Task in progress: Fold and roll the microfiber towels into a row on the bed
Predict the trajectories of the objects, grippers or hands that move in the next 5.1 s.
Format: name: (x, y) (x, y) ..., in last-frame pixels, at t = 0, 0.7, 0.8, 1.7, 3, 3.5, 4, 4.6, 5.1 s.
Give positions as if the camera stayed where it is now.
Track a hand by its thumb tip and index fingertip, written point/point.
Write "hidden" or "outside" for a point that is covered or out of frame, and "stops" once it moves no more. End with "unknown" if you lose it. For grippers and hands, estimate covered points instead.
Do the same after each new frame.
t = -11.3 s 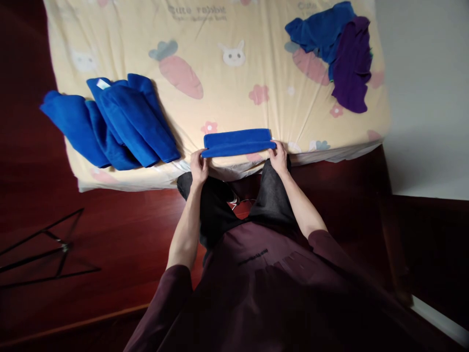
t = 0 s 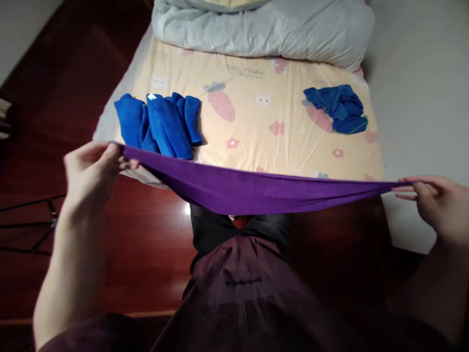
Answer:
purple microfiber towel: (249, 192) (292, 109) (285, 111) (279, 143) (277, 126) (274, 116) stops
left hand: (122, 141)/(123, 148) (148, 65)/(156, 72) (167, 94)/(171, 100) (200, 166)/(204, 168) (220, 116)/(218, 115) (226, 116)/(225, 110) (223, 147)/(219, 137) (241, 146)/(239, 134) (239, 152)/(238, 142)

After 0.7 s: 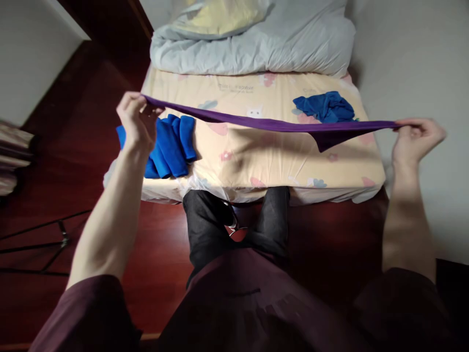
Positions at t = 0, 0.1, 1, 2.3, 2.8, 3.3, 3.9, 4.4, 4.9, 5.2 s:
purple microfiber towel: (267, 124) (263, 126) (267, 154) (263, 136) (258, 129) stops
left hand: (139, 97)/(147, 101) (159, 118)/(162, 123) (196, 181)/(199, 182) (214, 131)/(212, 131) (218, 131)/(218, 126) (217, 160)/(214, 151) (234, 158)/(232, 147) (233, 164)/(231, 154) stops
right hand: (402, 127)/(391, 129) (377, 141)/(370, 138) (327, 179)/(330, 178) (256, 165)/(261, 157) (256, 164)/(260, 157) (256, 164)/(260, 157) (256, 164)/(260, 156) (252, 164)/(255, 156) (231, 147)/(226, 142) (244, 140)/(241, 132)

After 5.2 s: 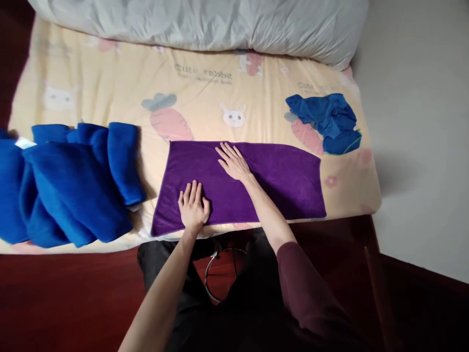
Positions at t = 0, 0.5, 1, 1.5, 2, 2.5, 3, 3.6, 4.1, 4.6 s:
purple microfiber towel: (239, 186) (239, 186) (252, 184) (249, 186) (245, 185) (245, 186) (237, 185) stops
left hand: (206, 199)/(202, 183) (194, 186)/(195, 178) (167, 140)/(167, 140) (217, 166)/(214, 151) (225, 141)/(226, 142) (229, 145)/(228, 142) (218, 173)/(213, 158) (212, 174)/(208, 159) stops
right hand: (221, 161)/(217, 149) (263, 169)/(268, 158) (262, 169)/(267, 158) (261, 171)/(266, 159) (251, 189)/(251, 178) (251, 189)/(251, 177) (250, 189)/(251, 177) (286, 174)/(280, 171) (317, 152)/(315, 156) (316, 149)/(318, 144)

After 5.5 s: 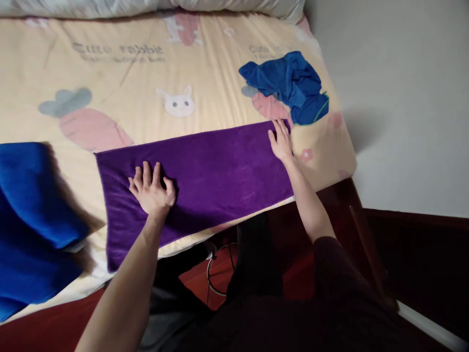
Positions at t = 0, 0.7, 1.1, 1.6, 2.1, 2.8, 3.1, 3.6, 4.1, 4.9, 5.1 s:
left hand: (169, 177)/(159, 162) (170, 178)/(158, 162) (170, 178)/(158, 161) (169, 178)/(158, 161) (171, 179)/(160, 161) (170, 175)/(159, 160) (170, 174)/(159, 159) (171, 173)/(160, 158) (158, 214)/(152, 196) (166, 177)/(161, 160) (135, 156)/(126, 143)
right hand: (271, 132)/(270, 124) (299, 182)/(301, 187) (303, 187)/(305, 189) (267, 170)/(272, 155) (289, 152)/(293, 141) (288, 195)/(294, 182) (243, 203)/(247, 179) (207, 196)/(206, 176) stops

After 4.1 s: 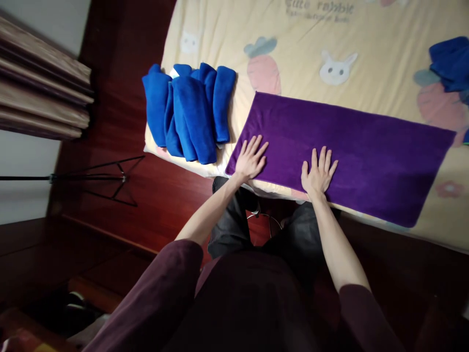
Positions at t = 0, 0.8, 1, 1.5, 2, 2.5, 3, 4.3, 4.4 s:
left hand: (266, 157)/(268, 143) (287, 134)/(290, 118) (277, 107)/(274, 95) (276, 149)/(276, 134) (269, 151)/(272, 136) (269, 151)/(272, 136) (270, 151)/(274, 134) (282, 198)/(289, 195) (283, 191)/(290, 185)
right hand: (306, 165)/(314, 150) (306, 165)/(313, 150) (305, 165)/(313, 151) (304, 164)/(313, 151) (317, 146)/(318, 131) (418, 135)/(427, 123) (398, 174)/(405, 159) (313, 255)/(315, 238) (311, 251)/(307, 235)

